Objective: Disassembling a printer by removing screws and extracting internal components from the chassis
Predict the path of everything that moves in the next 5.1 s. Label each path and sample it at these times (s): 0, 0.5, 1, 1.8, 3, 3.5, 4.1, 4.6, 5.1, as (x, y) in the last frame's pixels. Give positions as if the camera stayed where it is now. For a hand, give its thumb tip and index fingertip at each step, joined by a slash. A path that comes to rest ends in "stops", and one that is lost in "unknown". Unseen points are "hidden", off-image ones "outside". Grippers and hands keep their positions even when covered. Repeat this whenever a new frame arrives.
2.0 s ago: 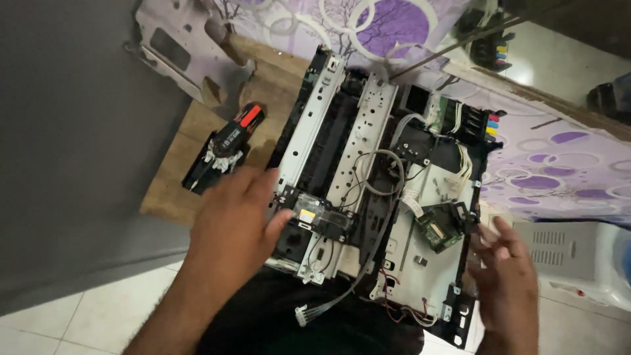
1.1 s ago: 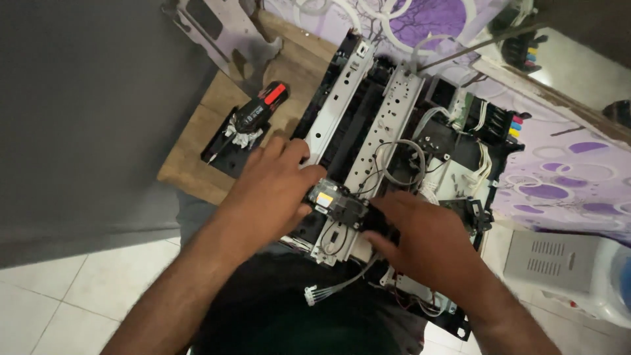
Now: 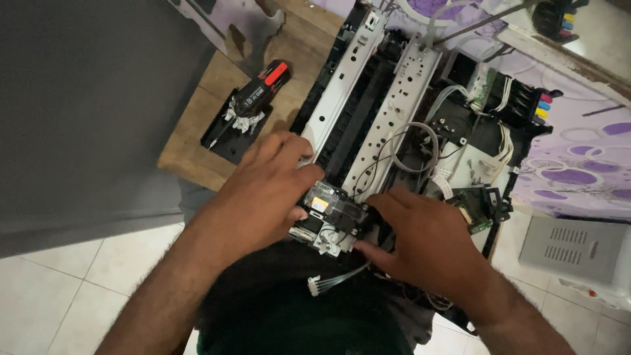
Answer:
black carriage assembly with yellow label: (335, 210) (332, 223) (329, 223) (325, 229) (477, 162) (419, 336) outside (434, 334) (277, 218)
thin black drive belt: (371, 176) (371, 176) (371, 176) (371, 176) hidden hidden hidden hidden (469, 185)
left hand: (295, 215)/(315, 180) (302, 219)/(312, 198) (285, 203)/(292, 190) (293, 204)/(290, 199) (400, 352)/(405, 250) outside outside outside (251, 315)/(299, 248)
right hand: (364, 246)/(372, 204) (371, 260)/(366, 221) (363, 257)/(366, 219) (359, 260)/(367, 219) (463, 252)/(455, 223) outside (481, 233)/(508, 191) (446, 354)/(455, 322) (589, 237)/(603, 195)

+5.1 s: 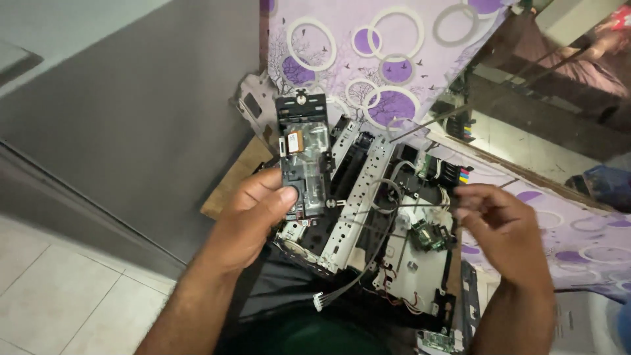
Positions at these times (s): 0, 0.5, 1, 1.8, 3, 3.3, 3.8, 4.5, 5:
black carriage assembly with yellow label: (305, 158) (351, 172) (361, 170) (356, 165) (372, 159) (391, 156) (432, 151) (399, 152) (368, 158)
thin black drive belt: (404, 205) (406, 201) (409, 196) (420, 191) (315, 158) (326, 144) (387, 138) (350, 138) hidden
left hand: (290, 199)/(310, 177) (337, 206)/(323, 227) (330, 213)/(344, 209) (329, 201)/(331, 202) (295, 146)/(311, 151) (302, 139)/(313, 139) (375, 146)/(389, 143) (318, 168)/(328, 114) (352, 187)/(366, 181)
right hand: (460, 217)/(458, 193) (375, 229)/(359, 215) (431, 200)/(442, 193) (496, 197)/(466, 172) (379, 187)/(372, 175) (390, 183)/(376, 160) (427, 169)/(393, 153) (406, 179)/(399, 180) (380, 190)/(373, 192)

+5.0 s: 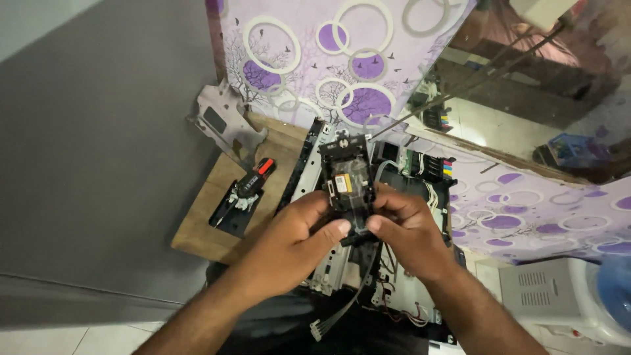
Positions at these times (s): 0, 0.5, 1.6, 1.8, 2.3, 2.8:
black carriage assembly with yellow label: (350, 187) (353, 201) (390, 198) (382, 203) (357, 197) (343, 195)
thin black drive belt: hidden hidden (334, 236) (326, 239) (362, 224) (396, 211)
left hand: (338, 229)/(352, 216) (336, 237)/(335, 243) (305, 259)/(303, 256) (304, 280)/(331, 229) (342, 246)/(340, 241) (330, 240)/(335, 236)
right hand: (368, 222)/(361, 222) (382, 244)/(386, 240) (388, 225)/(407, 237) (378, 228)/(397, 242) (370, 239)/(378, 233) (410, 228)/(407, 219)

